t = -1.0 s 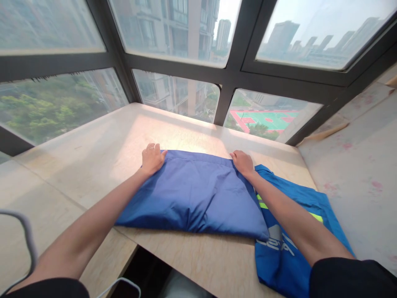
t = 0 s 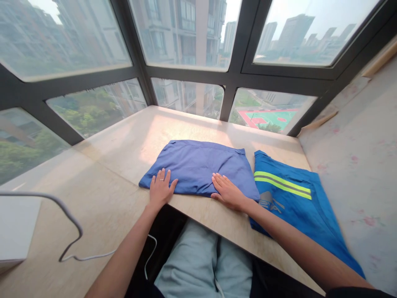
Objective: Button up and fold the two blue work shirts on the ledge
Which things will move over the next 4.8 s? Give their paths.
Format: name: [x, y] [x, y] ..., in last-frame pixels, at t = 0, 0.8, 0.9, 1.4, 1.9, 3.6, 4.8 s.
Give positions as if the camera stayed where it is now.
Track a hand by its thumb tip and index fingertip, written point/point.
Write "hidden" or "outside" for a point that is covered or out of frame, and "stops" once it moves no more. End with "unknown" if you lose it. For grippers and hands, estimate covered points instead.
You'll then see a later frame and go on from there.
purple-blue work shirt with reflective stripes: [200, 168] [197, 170] [197, 170] [196, 169] [196, 170] [198, 173] [198, 180]
left hand: [176, 181]/[170, 171] [168, 175]/[164, 166] [167, 174]/[164, 165] [165, 173]/[162, 164] [160, 172]/[153, 163] [140, 173]/[136, 171] [175, 176]/[178, 163]
right hand: [211, 195]/[210, 180] [222, 199]/[222, 201] [220, 204]/[218, 201] [228, 207]/[231, 213] [236, 212]/[234, 218] [201, 224]/[194, 199] [173, 144]/[178, 150]

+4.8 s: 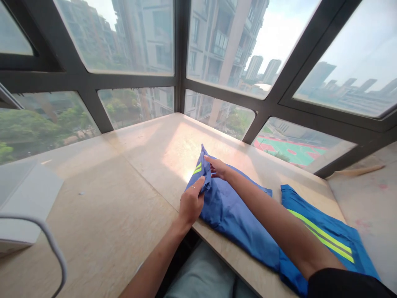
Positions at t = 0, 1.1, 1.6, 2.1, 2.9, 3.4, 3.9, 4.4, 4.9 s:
purple-blue work shirt with reflective stripes: [230, 203] [248, 205] [248, 205] [235, 194] [242, 196] [233, 196] [231, 196] [231, 200] [228, 200]
left hand: [202, 191]/[208, 178] [267, 251]/[280, 241] [269, 260]/[274, 245] [233, 232]/[246, 225] [231, 230]/[248, 219] [197, 203]/[206, 189] [192, 212]/[204, 205] [222, 178]/[223, 168] [227, 181]/[225, 170]
right hand: [202, 156]/[204, 163] [262, 192]/[261, 192] [261, 193]/[262, 192] [251, 185]/[252, 187] [251, 186]/[255, 176] [228, 199]/[234, 187] [235, 209]/[240, 193] [227, 183]/[235, 171] [230, 183]/[237, 174]

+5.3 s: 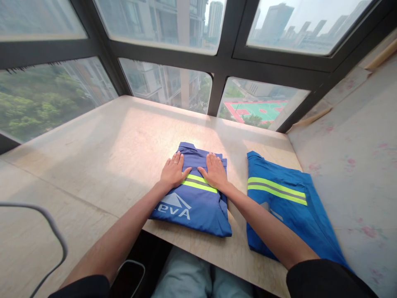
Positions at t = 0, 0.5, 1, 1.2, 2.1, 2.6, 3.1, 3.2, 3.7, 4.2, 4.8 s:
left hand: [190, 168]/[182, 155] [184, 168]/[178, 157] [177, 186]/[176, 171] [174, 190]/[174, 174] [189, 167]/[184, 152] [191, 164]/[188, 152] [191, 164]/[187, 153] [190, 167]/[185, 156] [171, 199]/[161, 192] [168, 213]/[164, 215] [166, 222]/[163, 219]
right hand: [199, 168]/[207, 155] [200, 168]/[206, 156] [201, 170]/[204, 158] [201, 170]/[204, 158] [202, 172]/[204, 159] [202, 172]/[203, 159] [202, 172]/[203, 159] [202, 172]/[203, 159] [204, 171]/[203, 161] [196, 195]/[191, 183] [201, 205]/[194, 191]

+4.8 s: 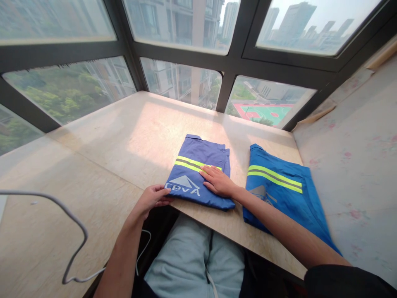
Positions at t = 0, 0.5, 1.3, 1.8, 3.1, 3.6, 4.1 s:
purple-blue work shirt with reflective stripes: [200, 171] [199, 174] [202, 173] [200, 177] [178, 180] [210, 178] [291, 188]
left hand: [174, 190]/[172, 191] [172, 195]/[171, 193] [180, 182]/[182, 183] [173, 187]/[176, 184] [161, 204]/[160, 199] [193, 205]/[189, 199] [278, 203]/[267, 197]
right hand: [204, 184]/[199, 173] [204, 187]/[198, 176] [210, 208]/[198, 203] [251, 202]/[220, 193] [191, 158]/[191, 155] [227, 145]/[226, 141] [312, 162]/[315, 158]

